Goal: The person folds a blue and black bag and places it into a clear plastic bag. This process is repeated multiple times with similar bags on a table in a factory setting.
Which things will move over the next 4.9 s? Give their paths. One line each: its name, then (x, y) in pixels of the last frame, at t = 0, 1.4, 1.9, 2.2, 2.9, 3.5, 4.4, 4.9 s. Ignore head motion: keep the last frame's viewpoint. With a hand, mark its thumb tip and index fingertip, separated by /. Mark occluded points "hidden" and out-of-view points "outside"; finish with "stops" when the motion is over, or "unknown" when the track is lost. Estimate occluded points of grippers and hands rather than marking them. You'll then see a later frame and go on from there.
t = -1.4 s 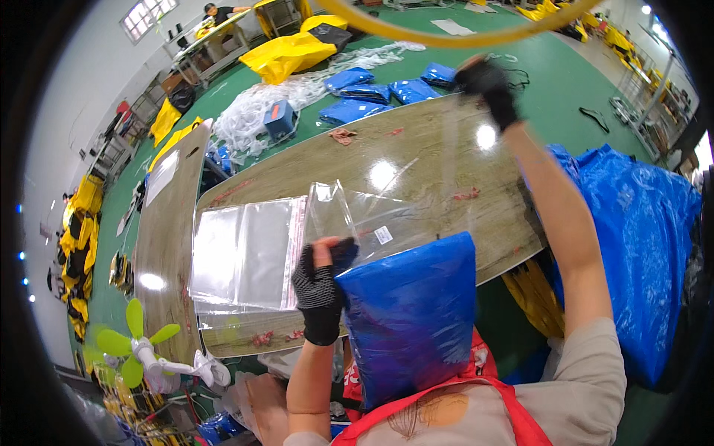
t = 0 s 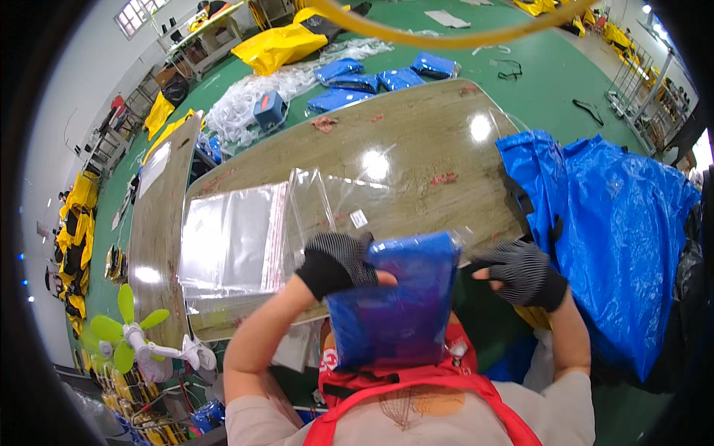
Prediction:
folded blue bag in clear plastic wrapper: (393, 301) (336, 92) stops
blue and black bag: (614, 240) (560, 208) (413, 236) (369, 218) (334, 168) (357, 254) (402, 233) (416, 246)
left hand: (393, 289)/(361, 248) (198, 261)/(189, 262) (267, 216)/(269, 214) (199, 269)/(192, 266) (370, 233)/(365, 202) (240, 314)/(220, 304) (272, 287)/(253, 265) (273, 267)/(262, 250)
right hand: (490, 287)/(480, 276) (442, 262)/(449, 228) (320, 352)/(308, 330) (510, 203)/(526, 182) (378, 37)/(388, 29) (505, 240)/(491, 236) (498, 157)/(501, 138) (501, 264)/(495, 251)

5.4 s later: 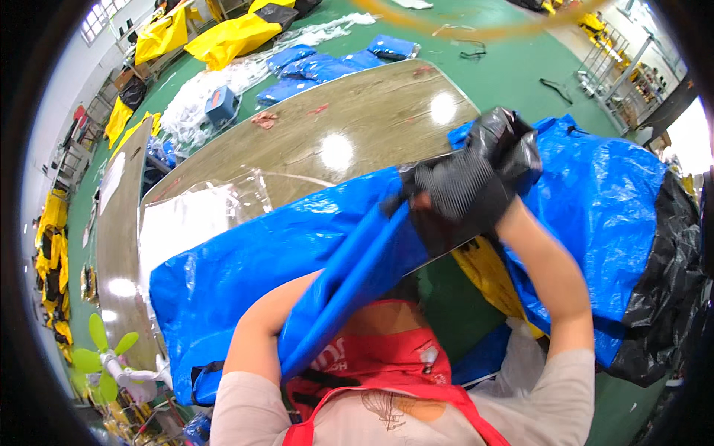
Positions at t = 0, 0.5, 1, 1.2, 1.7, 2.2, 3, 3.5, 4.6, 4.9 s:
blue and black bag: (351, 245) (295, 279) (300, 281) (313, 274) (344, 253) (338, 248) (254, 269) (242, 286) (293, 243) (312, 247)
left hand: (408, 249)/(413, 225) (188, 369)/(188, 351) (173, 332)/(170, 336) (176, 323)/(171, 324) (250, 294)/(230, 265) (266, 272)/(250, 248) (364, 237)/(361, 209) (278, 287)/(262, 255) (342, 192)/(341, 191) (337, 197)/(322, 179)
right hand: (421, 208)/(433, 196) (423, 191)/(444, 181) (424, 194)/(447, 188) (417, 203)/(425, 179) (488, 208)/(478, 165) (447, 186)/(463, 165) (329, 272)/(305, 257) (309, 298)/(295, 260) (271, 319)/(262, 301) (346, 308)/(343, 297)

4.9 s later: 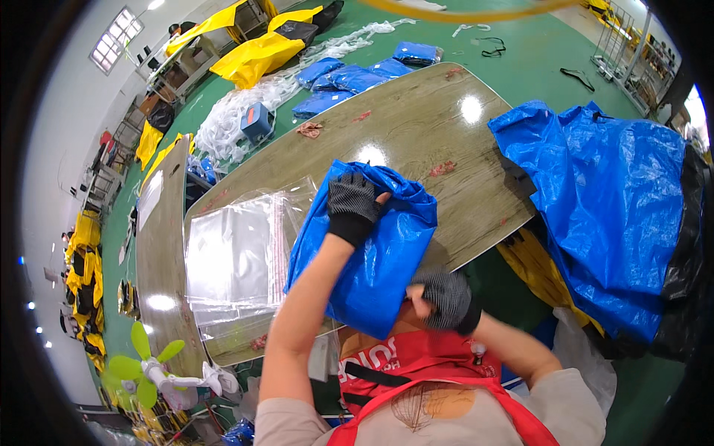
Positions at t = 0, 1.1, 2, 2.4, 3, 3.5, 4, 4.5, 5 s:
blue and black bag: (366, 248) (425, 238) (463, 243) (450, 241) (470, 241) (485, 243) (458, 282) (380, 322) (392, 315)
clear plastic bag: (273, 240) (273, 240) (273, 240) (273, 240) (287, 246) (313, 244) (328, 248) (294, 251) (320, 212)
left hand: (387, 198)/(370, 183) (413, 277)/(410, 244) (384, 259)/(375, 230) (308, 321)/(299, 318) (333, 241)/(327, 223) (350, 269)/(356, 256) (352, 265)/(353, 247) (343, 289)/(336, 261) (351, 294)/(339, 268)
right hand: (405, 300)/(402, 290) (476, 248)/(469, 239) (506, 265)/(501, 253) (501, 259)/(493, 245) (522, 271)/(515, 253) (536, 277)/(530, 256) (516, 283)/(505, 261) (433, 253)/(434, 252) (407, 224)/(409, 222)

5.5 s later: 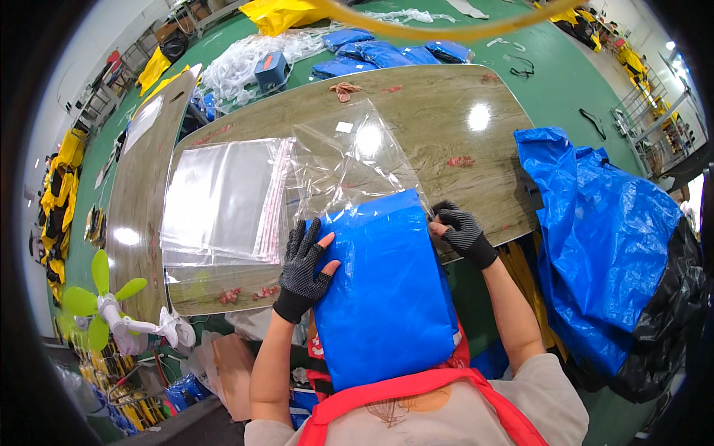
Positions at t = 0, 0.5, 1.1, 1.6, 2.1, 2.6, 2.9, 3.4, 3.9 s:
blue and black bag: (382, 290) (377, 295) (378, 305) (374, 304) (376, 300) (387, 303) (382, 308) (380, 264) (377, 228)
clear plastic bag: (357, 167) (352, 176) (370, 199) (371, 220) (363, 231) (379, 263) (379, 275) (356, 243) (349, 212)
left hand: (340, 262)/(332, 235) (317, 243)/(319, 235) (322, 305)/(315, 287) (327, 310)/(326, 283) (344, 337)/(334, 306) (351, 324)/(343, 297) (335, 286)/(333, 268) (352, 342)/(345, 310) (390, 298)/(368, 273)
right hand: (432, 219)/(431, 220) (417, 254)/(411, 234) (430, 311)/(425, 303) (423, 350)/(424, 305) (440, 319)/(447, 308) (439, 287)/(430, 270) (428, 283)/(417, 271) (464, 288)/(447, 277) (464, 257)/(464, 211)

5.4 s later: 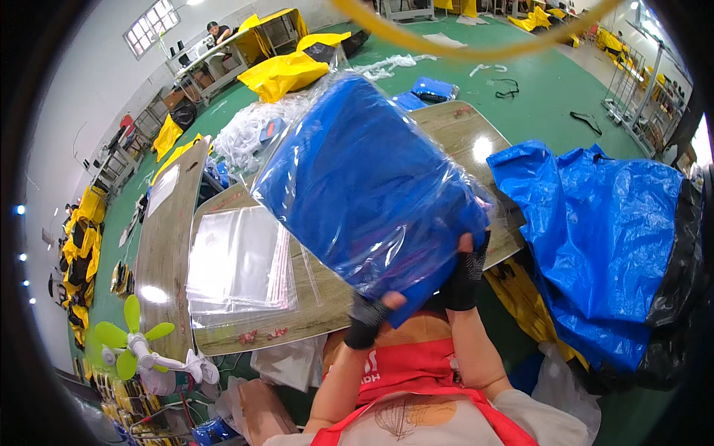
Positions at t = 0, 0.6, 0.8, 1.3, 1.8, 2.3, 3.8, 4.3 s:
blue and black bag: (374, 195) (372, 198) (387, 238) (386, 233) (373, 304) (389, 318) (387, 313) (379, 302)
clear plastic bag: (366, 190) (364, 191) (384, 234) (384, 246) (373, 304) (389, 313) (385, 304) (378, 297)
left hand: (393, 291)/(369, 257) (434, 328)/(431, 318) (387, 284)/(341, 210) (278, 227)/(288, 201) (261, 203)/(276, 213) (371, 247)/(363, 244) (322, 241)/(328, 243) (318, 236)/(323, 231)
right hand: (466, 238)/(470, 212) (431, 237)/(458, 205) (422, 279)/(436, 212) (465, 182)/(451, 181) (423, 171)/(424, 179) (379, 236)/(390, 239) (325, 239)/(328, 236) (328, 225)/(328, 222)

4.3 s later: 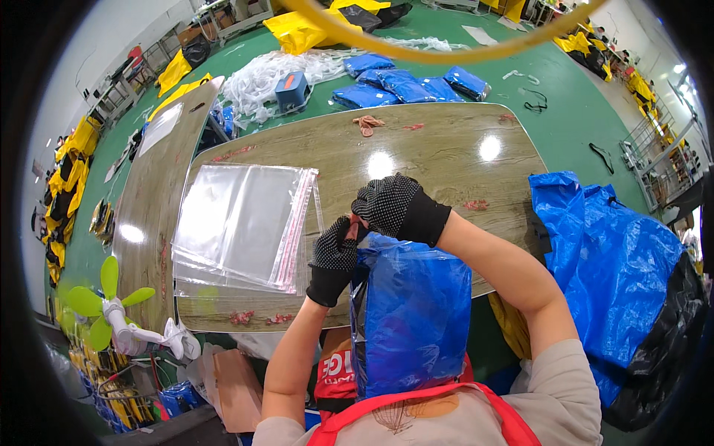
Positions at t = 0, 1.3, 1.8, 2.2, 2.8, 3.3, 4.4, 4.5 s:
blue and black bag: (411, 312) (435, 299) (438, 305) (434, 318) (452, 334) (455, 143) hidden hidden
clear plastic bag: (411, 307) (433, 299) (438, 305) (434, 318) (452, 334) (455, 143) hidden hidden
blue and black bag: (614, 273) (614, 273) (614, 273) (614, 273) (614, 273) (632, 296) (456, 231) (407, 225)
left hand: (353, 227)/(357, 221) (245, 284)/(251, 285) (355, 257)/(361, 261) (338, 323)/(347, 301) (454, 316)/(429, 276) (349, 99)/(351, 101) (244, 179)/(244, 171) (198, 204)/(197, 196)
right hand: (368, 216)/(367, 213) (540, 260)/(525, 258) (534, 271)/(523, 266) (502, 276)/(493, 273) (467, 317)/(475, 268) (542, 226)/(564, 213) (365, 289)/(368, 266) (496, 216)/(498, 198)

